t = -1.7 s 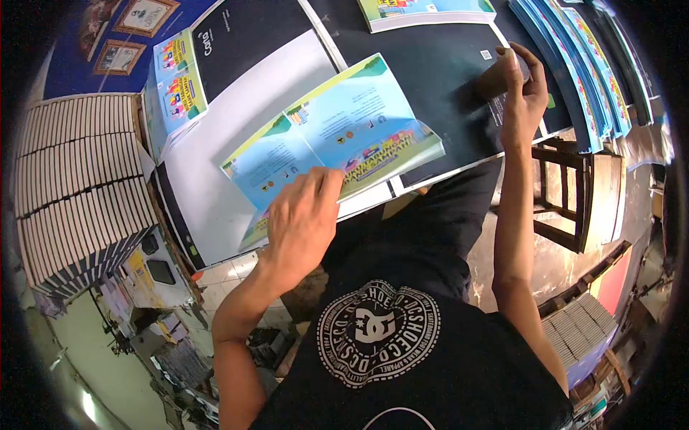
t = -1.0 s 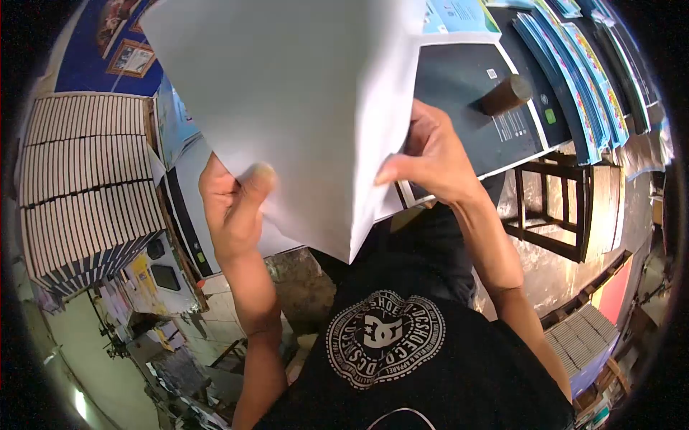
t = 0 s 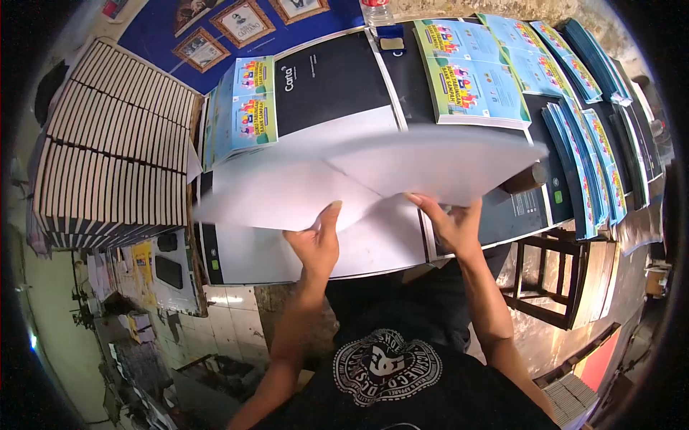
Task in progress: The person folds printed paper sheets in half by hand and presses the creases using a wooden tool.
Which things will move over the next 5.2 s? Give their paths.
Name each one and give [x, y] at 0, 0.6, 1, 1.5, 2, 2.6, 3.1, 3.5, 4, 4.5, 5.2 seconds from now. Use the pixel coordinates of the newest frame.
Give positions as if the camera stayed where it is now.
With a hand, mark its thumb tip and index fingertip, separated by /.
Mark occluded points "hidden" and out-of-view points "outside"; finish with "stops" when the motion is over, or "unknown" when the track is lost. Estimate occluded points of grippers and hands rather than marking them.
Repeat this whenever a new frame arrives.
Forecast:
bunch of blue printed cover sheets: [368, 183] [351, 148] [342, 187] [377, 203] [383, 214] [382, 199] [365, 195] [365, 229] [383, 251] stops
left hand: [334, 202]/[317, 190] [276, 219]/[288, 204] [274, 205]/[246, 162] [341, 210]/[328, 181] [256, 226]/[245, 220] [319, 231]/[307, 217] [301, 226]/[297, 219] [314, 233]/[309, 231] [323, 297]/[308, 284] [326, 311]/[307, 281] [327, 282]/[320, 261]
right hand: [414, 196]/[415, 189] [416, 193]/[418, 188] [410, 209]/[439, 189] [472, 252]/[486, 242] [490, 224]/[493, 201] [462, 202]/[465, 193] [458, 193]/[463, 185] [439, 242]/[440, 231] [439, 311]/[458, 270] [472, 282]/[483, 252] [466, 258]/[455, 241]

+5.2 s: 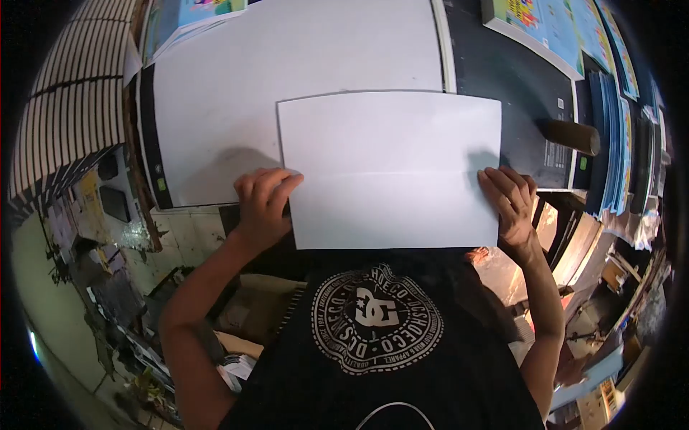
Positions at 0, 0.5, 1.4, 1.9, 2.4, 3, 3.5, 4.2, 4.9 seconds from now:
bunch of blue printed cover sheets: [393, 172] [402, 173] [400, 149] [391, 122] [483, 114] [434, 106] [407, 107] [414, 107] [455, 114]
left hand: [305, 202]/[298, 176] [300, 193]/[296, 175] [308, 164]/[301, 155] [284, 111]/[200, 53] [372, 70]/outside [354, 62]/[334, 24] [200, 95]/[163, 81] [380, 72]/[365, 34] [395, 77]/[389, 49]
right hand: [490, 199]/[483, 175] [485, 194]/[490, 170] [476, 187]/[577, 135] [384, 89]/[398, 44] [362, 184]/[371, 51] [418, 107]/[410, 41] [370, 103]/[381, 59] [424, 68]/[414, 39] [500, 145]/[499, 45]

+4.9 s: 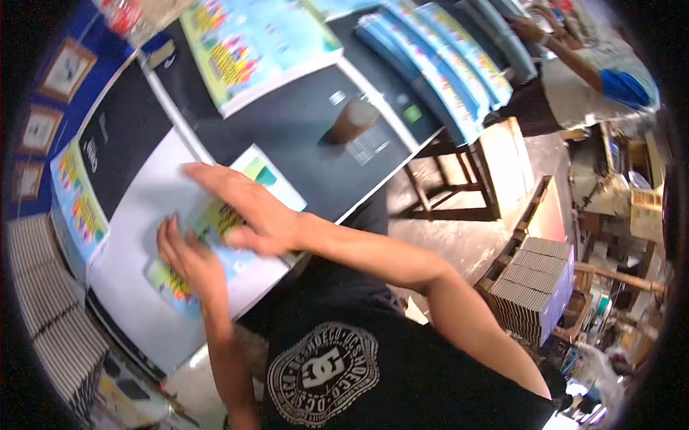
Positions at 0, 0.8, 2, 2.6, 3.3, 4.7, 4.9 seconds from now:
bunch of blue printed cover sheets: [226, 231] [221, 232] [227, 232] [223, 229] [227, 237] [214, 261] [207, 248]
left hand: [192, 230]/[176, 215] [203, 221]/[160, 212] [144, 264]/[121, 249] [169, 259]/[149, 245] [218, 217]/[196, 205] [160, 270]/[142, 247] [130, 302]/[112, 274]
right hand: [224, 257]/[195, 171] [223, 205]/[201, 159] unknown

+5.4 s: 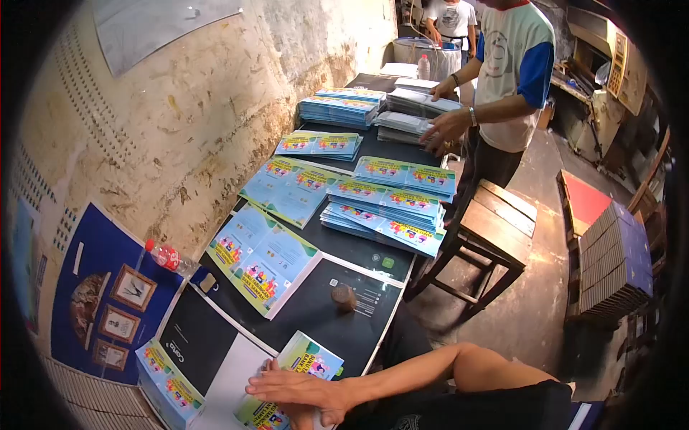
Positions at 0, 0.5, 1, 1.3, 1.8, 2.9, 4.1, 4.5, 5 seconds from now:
bunch of blue printed cover sheets: [289, 387] [282, 382] [264, 393] [270, 393] [267, 397] [280, 386] [282, 389] [283, 399] [280, 401]
brown wooden cylinder tool: [343, 298] [343, 298] [343, 298] [343, 298] [343, 298] [317, 399] [338, 368] [309, 375] [299, 429]
left hand: [297, 368]/[274, 360] [299, 371]/[276, 360] [236, 399]/[218, 389] [249, 409]/[229, 402] [235, 421]/[217, 407] [279, 378]/[261, 365] [271, 396]/[254, 388] [262, 398]/[245, 391] [259, 397]/[252, 393]
right hand: [319, 422]/[260, 389] [288, 378]/[273, 341] [286, 371]/[267, 340] [284, 371]/[265, 339] [283, 377]/[263, 346] [301, 411]/[304, 406] [325, 381]/[322, 376] [284, 371]/[302, 375] outside

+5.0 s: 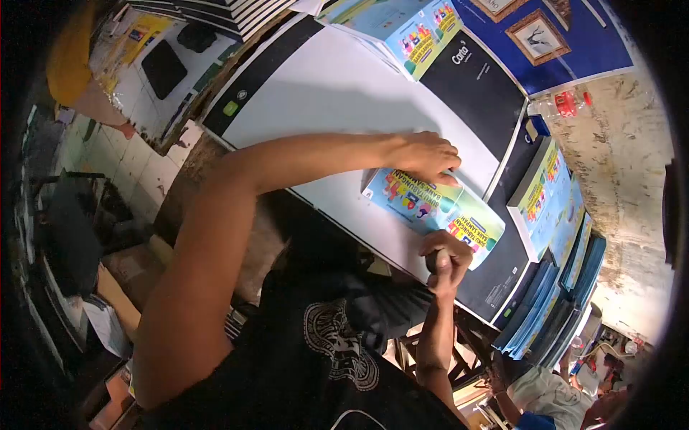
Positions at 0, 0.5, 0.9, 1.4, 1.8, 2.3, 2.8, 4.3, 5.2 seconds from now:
bunch of blue printed cover sheets: [439, 210] [438, 210] [442, 213] [454, 217] [474, 206] outside [403, 18] [409, 21] [409, 21]
brown wooden cylinder tool: [438, 258] [431, 247] [519, 302] [512, 293] stops
left hand: [453, 188]/[445, 170] [454, 187]/[454, 166] [469, 221]/[472, 195] [464, 245]/[467, 237] [547, 299]/[572, 271] [467, 8]/outside [345, 24]/[317, 17] [540, 268]/[549, 259] [540, 265]/[544, 261]
right hand: [435, 252]/[429, 255] [441, 242]/[429, 237] [540, 312]/[534, 303] [525, 318]/[551, 319] [495, 275]/[495, 269] [627, 127]/[601, 95] [438, 53]/[438, 65] [497, 186]/[494, 185] [514, 202]/[516, 188]

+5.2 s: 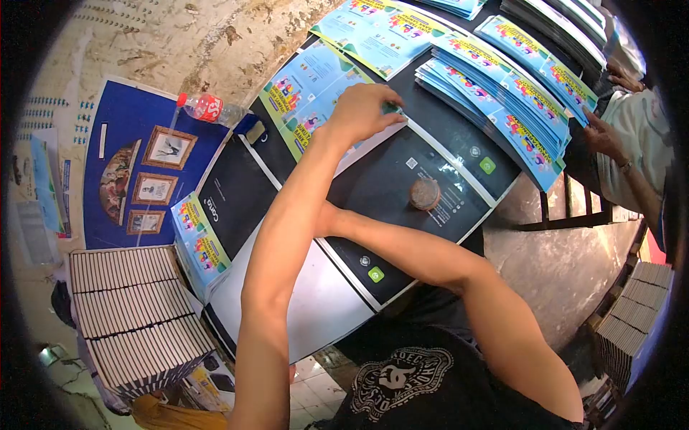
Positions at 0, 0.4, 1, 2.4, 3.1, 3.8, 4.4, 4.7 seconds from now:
bunch of blue printed cover sheets: [325, 105] [323, 105] [324, 105] [325, 105] [298, 100] [276, 279] [306, 287] [312, 287]
left hand: [400, 120]/[398, 106] [402, 121]/[399, 106] [398, 118]/[396, 105] [391, 118]/[386, 102] [312, 86]/[305, 95] [177, 347]/[180, 339] [267, 331]/[259, 331] [275, 325]/[266, 326]
right hand: [281, 227]/[274, 215] [284, 230]/[274, 217] [281, 226]/[273, 215] [282, 226]/[275, 212] [284, 229]/[285, 220] [310, 285]/[308, 279] [326, 278]/[326, 270] [331, 275]/[332, 270]

